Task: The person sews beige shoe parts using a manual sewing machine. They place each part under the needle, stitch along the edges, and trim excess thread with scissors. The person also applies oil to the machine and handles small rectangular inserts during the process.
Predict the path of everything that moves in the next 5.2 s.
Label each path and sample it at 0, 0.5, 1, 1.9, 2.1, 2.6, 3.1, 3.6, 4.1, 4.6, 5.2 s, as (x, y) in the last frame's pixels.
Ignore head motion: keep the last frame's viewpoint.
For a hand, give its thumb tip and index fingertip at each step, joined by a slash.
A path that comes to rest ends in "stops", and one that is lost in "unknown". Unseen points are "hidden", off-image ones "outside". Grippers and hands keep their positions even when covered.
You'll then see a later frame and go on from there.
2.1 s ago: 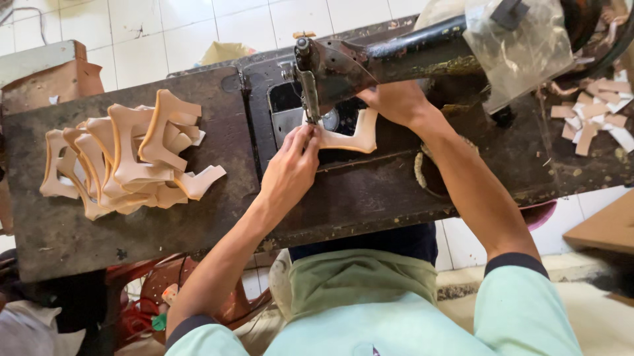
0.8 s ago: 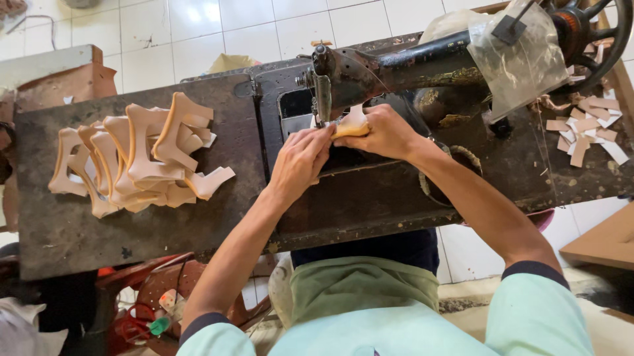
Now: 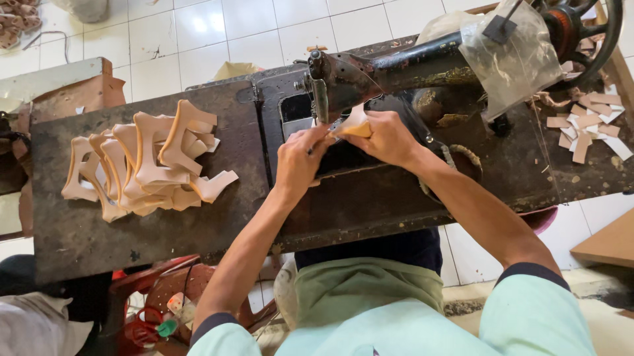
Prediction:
U-shaped beige shoe part: (351, 128) (352, 133) (353, 136) (349, 140) (346, 140) (350, 141) (351, 126) (358, 131) (345, 148) (346, 149) (342, 145)
left hand: (332, 143)/(328, 125) (341, 143)/(339, 130) (345, 146)/(345, 135) (343, 147)/(343, 134) (343, 151)/(343, 128) (348, 155)/(349, 134) (327, 147)/(331, 129) (349, 143)/(349, 125) (350, 163)/(355, 141) (349, 167)/(355, 144) (343, 168)/(348, 147)
right hand: (347, 139)/(345, 127) (348, 146)/(350, 134) (354, 146)/(359, 138) (357, 138)/(367, 125) (350, 150)/(356, 135) (354, 154)/(360, 141) (343, 142)/(340, 130) (351, 146)/(355, 136) (357, 111)/(363, 114) (356, 115)/(346, 110) (353, 121)/(346, 119)

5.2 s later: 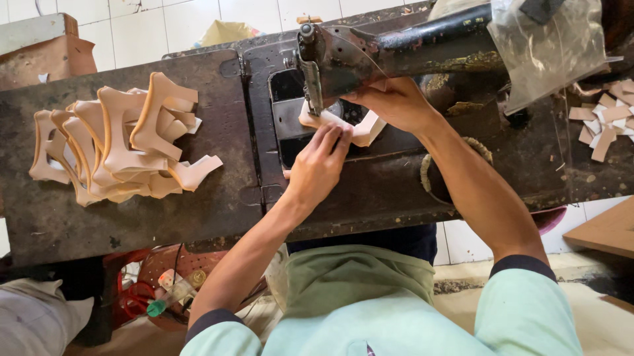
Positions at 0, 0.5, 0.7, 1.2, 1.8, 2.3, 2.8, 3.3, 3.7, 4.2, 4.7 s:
U-shaped beige shoe part: (340, 125) (338, 136) (337, 139) (328, 128) (324, 126) (324, 125) (331, 124) (340, 101) (324, 108) (315, 113) (275, 102)
left hand: (339, 149)/(347, 127) (330, 149)/(336, 132) (328, 148)/(332, 134) (317, 139)/(322, 124) (325, 163)/(329, 145) (321, 157)/(331, 135) (315, 143)/(327, 126) (309, 133)/(316, 123) (318, 130)/(306, 108) (312, 120)/(307, 96) (311, 134)/(303, 122)
right hand: (353, 96)/(346, 94) (348, 96)/(342, 94) (347, 99)/(341, 95) (344, 147)/(353, 134) (357, 159)/(356, 153) (358, 150)/(353, 141) (356, 145)/(347, 135) (348, 158)/(327, 145) (339, 94)/(350, 104) (340, 91)/(342, 99) (343, 92)/(334, 87)

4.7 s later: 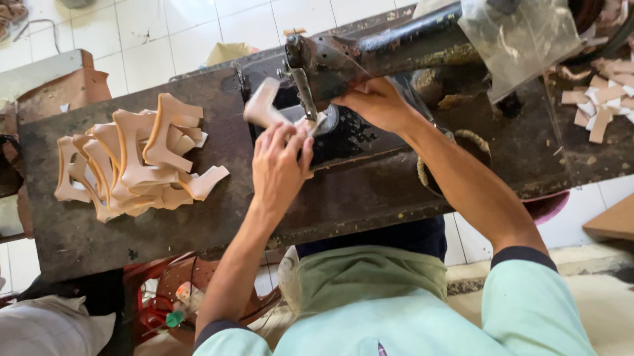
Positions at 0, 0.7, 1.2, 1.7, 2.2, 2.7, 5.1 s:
U-shaped beige shoe part: (274, 113) (286, 137) (287, 138) (282, 122) (273, 98) (279, 96) (271, 128)
black sewing machine handwheel: (604, 12) (604, 12) (604, 12) (604, 12) outside outside outside
left hand: (311, 140)/(302, 130) (328, 134)/(316, 125) (326, 134)/(304, 116) (320, 126)/(301, 110) (309, 121)/(299, 108) (271, 90)/(249, 76) outside
right hand: (338, 98)/(330, 94) (342, 92)/(334, 84) (346, 90)/(334, 72) (343, 104)/(343, 97) outside outside (344, 167)/(340, 137)

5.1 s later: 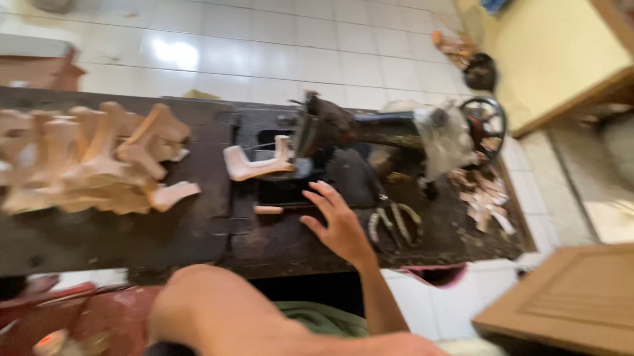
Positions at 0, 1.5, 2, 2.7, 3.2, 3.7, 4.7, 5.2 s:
left hand: outside (331, 217)/(335, 207) unknown
right hand: (303, 220)/(307, 193) (316, 223)/(318, 205) (303, 216)/(305, 202) (307, 220)/(306, 203) (306, 214)/(312, 198) (306, 208)/(312, 185) (458, 197)/(453, 189) (477, 151)/(488, 142)

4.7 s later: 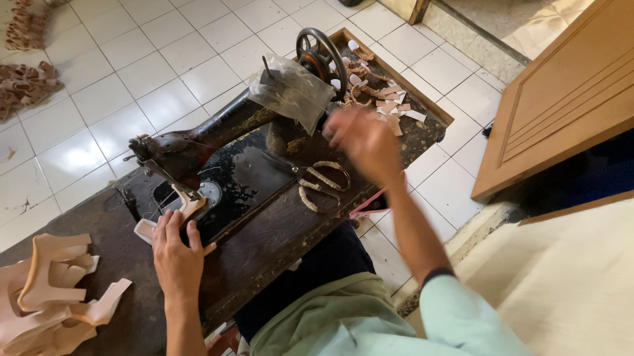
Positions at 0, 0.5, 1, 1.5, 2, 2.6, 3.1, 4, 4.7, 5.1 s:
U-shaped beige shoe part: (172, 219) (170, 217) (170, 217) (171, 218) (166, 229) (166, 232) (167, 232) (161, 227) stops
scissors with wrapped handles: (301, 174) (301, 174) (301, 174) (301, 174) (301, 174) (301, 174) (301, 174) (300, 211) (288, 228) (276, 170)
braided beige strap: hidden hidden hidden hidden hidden hidden (374, 73) (195, 207) (200, 208) (223, 209)
left hand: (190, 222)/(178, 213) (187, 221)/(174, 211) (188, 223)/(175, 212) (188, 223)/(173, 211) (210, 217)/(201, 207) (212, 217)/(203, 207) (210, 219)/(201, 209) (200, 219)/(185, 202) (209, 222)/(187, 201) (223, 215)/(228, 198)
right hand: (340, 123)/(333, 118) (347, 68)/(350, 54) (358, 57)/(360, 50) (354, 51)/(350, 50) (338, 49)/(340, 49) (344, 91)/(346, 85) (370, 59)/(364, 58) (290, 225)/(288, 207) (276, 242)/(285, 234) (273, 195)/(269, 182)

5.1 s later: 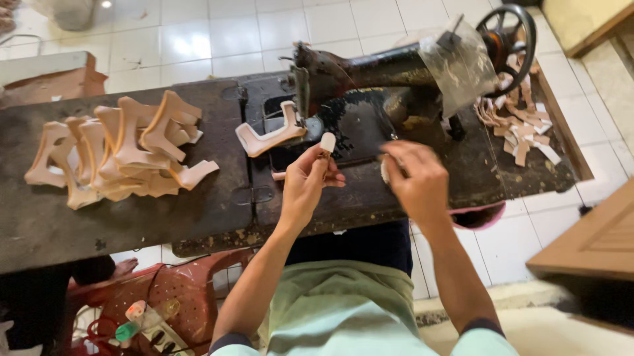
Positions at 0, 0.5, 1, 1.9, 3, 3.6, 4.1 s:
U-shaped beige shoe part: (272, 137) (272, 137) (272, 137) (285, 129) stops
braided beige strap: (327, 151) (345, 160) (321, 156) (312, 133) (313, 135) (317, 135) (321, 132)
left hand: (325, 157)/(335, 143) (341, 178)/(345, 163) (315, 168)/(312, 153) (302, 151)/(300, 138) (299, 156)/(296, 150) (298, 158)/(304, 134) (298, 156)/(303, 133)
right hand: (381, 161)/(385, 147) (366, 156)/(365, 149) outside/(475, 335) (318, 131)/(319, 130) (317, 132)/(318, 130) (316, 133)/(318, 129) (513, 31)/(521, 30)

